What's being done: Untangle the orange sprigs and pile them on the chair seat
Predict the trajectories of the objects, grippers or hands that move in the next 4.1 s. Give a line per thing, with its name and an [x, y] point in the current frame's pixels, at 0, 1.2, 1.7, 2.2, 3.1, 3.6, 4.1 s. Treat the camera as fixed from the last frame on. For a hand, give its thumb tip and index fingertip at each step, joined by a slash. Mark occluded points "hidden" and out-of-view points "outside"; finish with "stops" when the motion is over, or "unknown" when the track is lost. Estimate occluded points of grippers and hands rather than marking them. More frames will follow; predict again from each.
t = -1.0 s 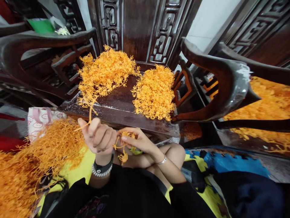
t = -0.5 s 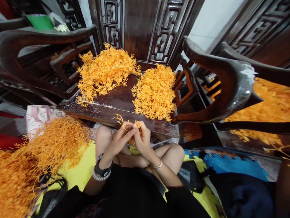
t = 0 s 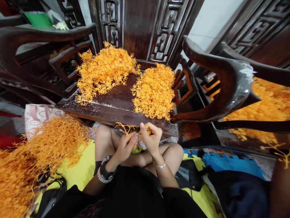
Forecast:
small orange sprig: [130, 130] [121, 152] [134, 152] [117, 147] [125, 124] [130, 129] [107, 123]
left hand: [138, 135]/[135, 146] [126, 154]/[122, 170] [139, 151]/[130, 167] [118, 143]/[115, 159] [129, 123]/[128, 122] [136, 130]/[136, 131] [107, 127]/[108, 127]

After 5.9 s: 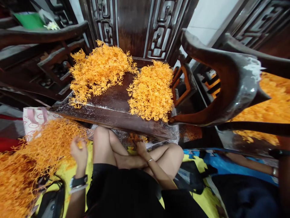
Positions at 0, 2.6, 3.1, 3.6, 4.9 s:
long branching orange sprig: hidden [110, 162] hidden hidden [122, 174]
left hand: [84, 140]/[80, 136] [100, 165]/[101, 167] unknown

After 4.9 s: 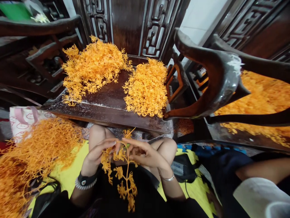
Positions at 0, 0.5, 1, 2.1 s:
long branching orange sprig: [121, 167] [118, 157] [132, 144] hidden
right hand: [130, 158]/[122, 139] [126, 153]/[126, 153] [131, 140]/[127, 140] unknown

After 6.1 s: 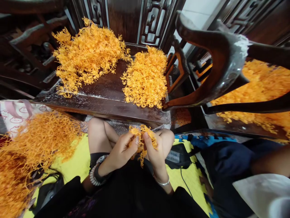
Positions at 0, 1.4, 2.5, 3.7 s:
long branching orange sprig: [142, 140] [141, 137] hidden [146, 130]
left hand: [139, 137]/[138, 145] [130, 126]/[136, 125] [146, 99]/[146, 107] [143, 130]/[144, 121]
right hand: [144, 131]/[141, 141] [137, 132]/[136, 133] unknown

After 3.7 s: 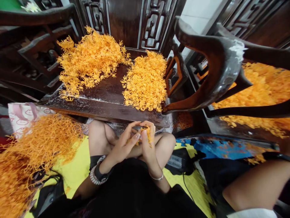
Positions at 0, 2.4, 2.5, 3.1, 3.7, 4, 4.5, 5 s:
long branching orange sprig: [143, 134] [111, 163] [102, 159] [118, 128] [119, 135] [119, 131] [129, 139] [118, 153]
left hand: [140, 134]/[142, 125] [108, 177]/[97, 188] [99, 151]/[95, 168] [91, 110]/[89, 126] [96, 105]/[95, 118] [85, 109]/[110, 111] [117, 133]/[118, 133] [124, 146]/[125, 147]

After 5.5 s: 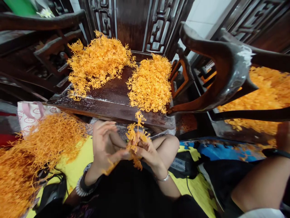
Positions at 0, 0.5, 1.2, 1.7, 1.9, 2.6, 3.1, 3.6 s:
long branching orange sprig: [136, 139] [138, 147] [141, 152] [139, 146] [135, 153] [122, 161] [120, 152] [120, 145]
left hand: [126, 148]/[115, 126] [138, 149]/[139, 150] [137, 153]/[136, 159] [143, 147]/[145, 155] [139, 150]/[148, 156] [127, 158]/[126, 179] [131, 148]/[138, 154] [118, 136]/[113, 153]
right hand: [135, 148]/[134, 145] [136, 135]/[143, 134] [170, 125]/[158, 142] [151, 124]/[148, 126] [157, 120]/[154, 132] unknown

